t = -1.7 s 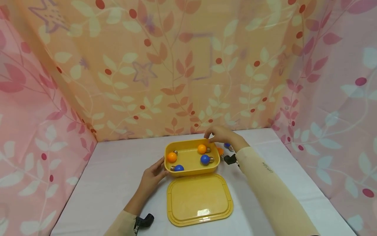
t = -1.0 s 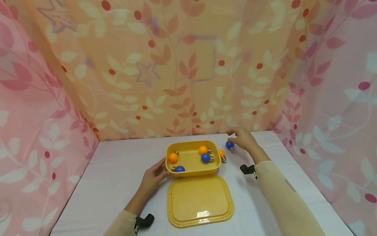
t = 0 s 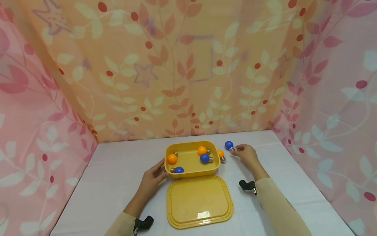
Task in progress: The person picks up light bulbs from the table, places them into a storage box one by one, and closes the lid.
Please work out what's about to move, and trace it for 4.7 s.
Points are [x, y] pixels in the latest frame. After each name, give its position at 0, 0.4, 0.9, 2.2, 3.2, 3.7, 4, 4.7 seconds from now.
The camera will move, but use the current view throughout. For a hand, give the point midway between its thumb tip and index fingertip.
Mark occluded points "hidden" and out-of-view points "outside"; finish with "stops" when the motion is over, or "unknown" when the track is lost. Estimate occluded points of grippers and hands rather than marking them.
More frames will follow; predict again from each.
blue light bulb: [229, 146] [229, 146] [229, 145] [222, 137] [192, 143] [186, 150] [184, 150] [190, 152]
right hand: [234, 151] [233, 151] [232, 151] [227, 139] [196, 143] [189, 148] [187, 149] [191, 147]

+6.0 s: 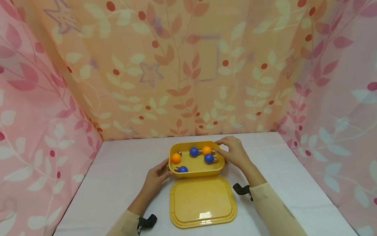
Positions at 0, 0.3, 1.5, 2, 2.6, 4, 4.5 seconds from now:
orange light bulb: hidden hidden [225, 155] [225, 154] [227, 151] [201, 143] [194, 152]
right hand: [215, 147] [221, 149] [227, 159] [227, 159] [230, 154] [206, 143] [197, 151]

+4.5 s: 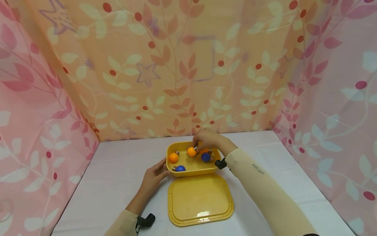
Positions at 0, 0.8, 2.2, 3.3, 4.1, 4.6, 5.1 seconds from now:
left hand: [167, 165] [168, 165] [167, 165] [167, 169] [169, 187] [169, 196] [169, 201]
right hand: [194, 150] [192, 156] [207, 152] [222, 164] [227, 180] [227, 187] [228, 192]

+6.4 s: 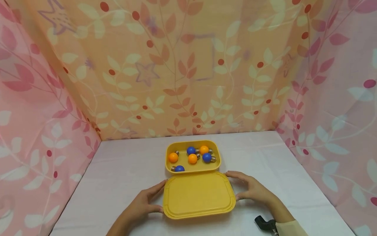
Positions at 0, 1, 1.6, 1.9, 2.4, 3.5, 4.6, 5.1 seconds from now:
yellow plastic lid: [199, 195] [198, 186] [198, 172] [198, 159] [195, 150] [194, 150] [194, 154] [194, 154]
left hand: [165, 195] [160, 182] [158, 169] [159, 162] [160, 162] [159, 158] [159, 162] [162, 160]
right hand: [230, 186] [229, 179] [230, 164] [232, 156] [230, 156] [228, 152] [228, 157] [226, 156]

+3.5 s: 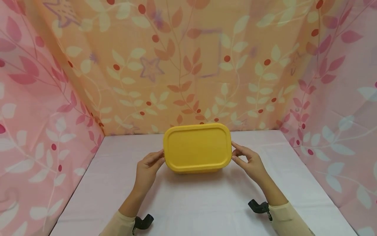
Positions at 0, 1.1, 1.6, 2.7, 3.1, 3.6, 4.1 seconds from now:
right hand: [232, 151] [232, 156] [230, 155] [222, 154] [223, 156] stops

